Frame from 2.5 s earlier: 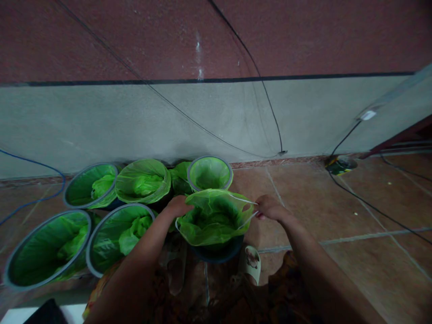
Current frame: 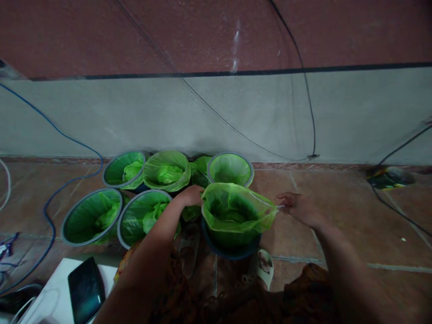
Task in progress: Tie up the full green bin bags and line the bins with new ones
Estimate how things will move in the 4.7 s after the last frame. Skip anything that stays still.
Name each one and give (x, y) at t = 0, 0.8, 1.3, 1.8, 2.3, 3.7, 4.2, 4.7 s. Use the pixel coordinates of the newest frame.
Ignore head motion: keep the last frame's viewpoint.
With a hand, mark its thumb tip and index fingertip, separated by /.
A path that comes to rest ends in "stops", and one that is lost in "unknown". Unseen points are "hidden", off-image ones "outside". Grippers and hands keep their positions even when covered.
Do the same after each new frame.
full green drawstring bin bag: (236, 214) (233, 216) (234, 220) (230, 229) (236, 227) (236, 226) stops
left hand: (202, 204)/(205, 201) (199, 200)/(206, 189) (224, 198)/(228, 193) (233, 189)/(237, 175) (239, 201)/(243, 209) (238, 209)/(241, 210) (238, 204)/(240, 205) (238, 199)/(239, 202)

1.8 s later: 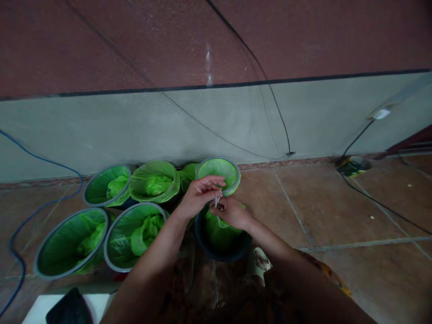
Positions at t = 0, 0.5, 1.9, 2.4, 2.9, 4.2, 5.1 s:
left hand: (220, 192)/(222, 179) (229, 203)/(233, 211) (229, 211)/(231, 212) (228, 206)/(230, 207) (227, 201)/(228, 204) (235, 201)/(232, 206) (226, 205)/(229, 201)
right hand: (211, 210)/(214, 210) (236, 178)/(236, 181) (234, 207)/(229, 207) (229, 207)/(224, 205) (234, 198)/(231, 203) (227, 196)/(228, 205) (234, 205)/(234, 210)

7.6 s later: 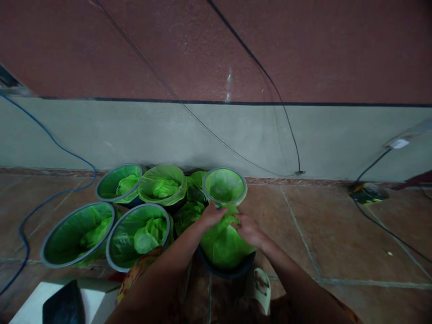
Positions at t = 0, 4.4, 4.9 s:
full green drawstring bin bag: (226, 241) (201, 179) (196, 178)
left hand: (229, 211)/(228, 209) (208, 187)/(212, 183) (224, 195)/(227, 190)
right hand: (230, 227)/(226, 223) (194, 183)/(193, 174) (189, 211)/(191, 207)

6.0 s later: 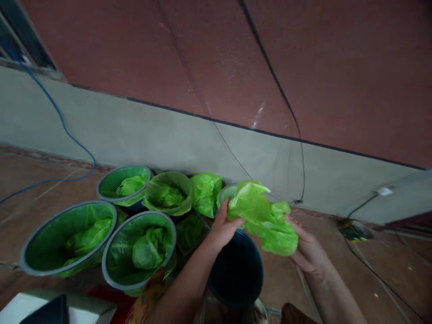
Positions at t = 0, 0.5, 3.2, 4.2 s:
empty green bin bag: (263, 217) (339, 267) (404, 299) (399, 320)
left hand: (244, 220)/(236, 202) (249, 224)/(240, 223) (262, 222)/(259, 222) (272, 272)/(278, 280)
right hand: (281, 216)/(274, 217) (337, 251)/(339, 259) (392, 272)/(397, 268) (392, 272)/(382, 267)

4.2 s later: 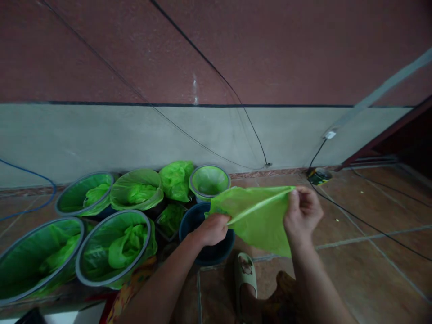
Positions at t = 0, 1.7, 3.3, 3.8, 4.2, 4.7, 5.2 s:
empty green bin bag: (257, 216) (258, 210) (183, 221) (191, 235) (209, 221) (213, 213) (214, 208)
left hand: (226, 226)/(231, 230) (199, 213)/(202, 203) unknown

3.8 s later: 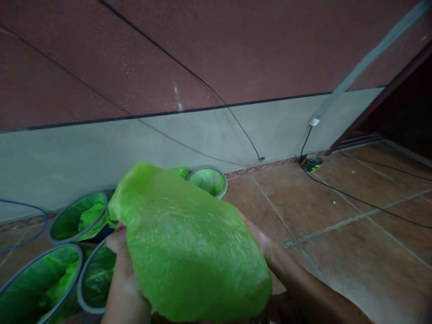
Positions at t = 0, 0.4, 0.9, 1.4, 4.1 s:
empty green bin bag: (192, 245) (209, 227) (212, 218) (213, 213) (229, 211)
right hand: (232, 210)/(219, 225) (268, 190)/(263, 196) (265, 198)/(265, 189) (259, 203)/(260, 191) (283, 183)/(269, 194)

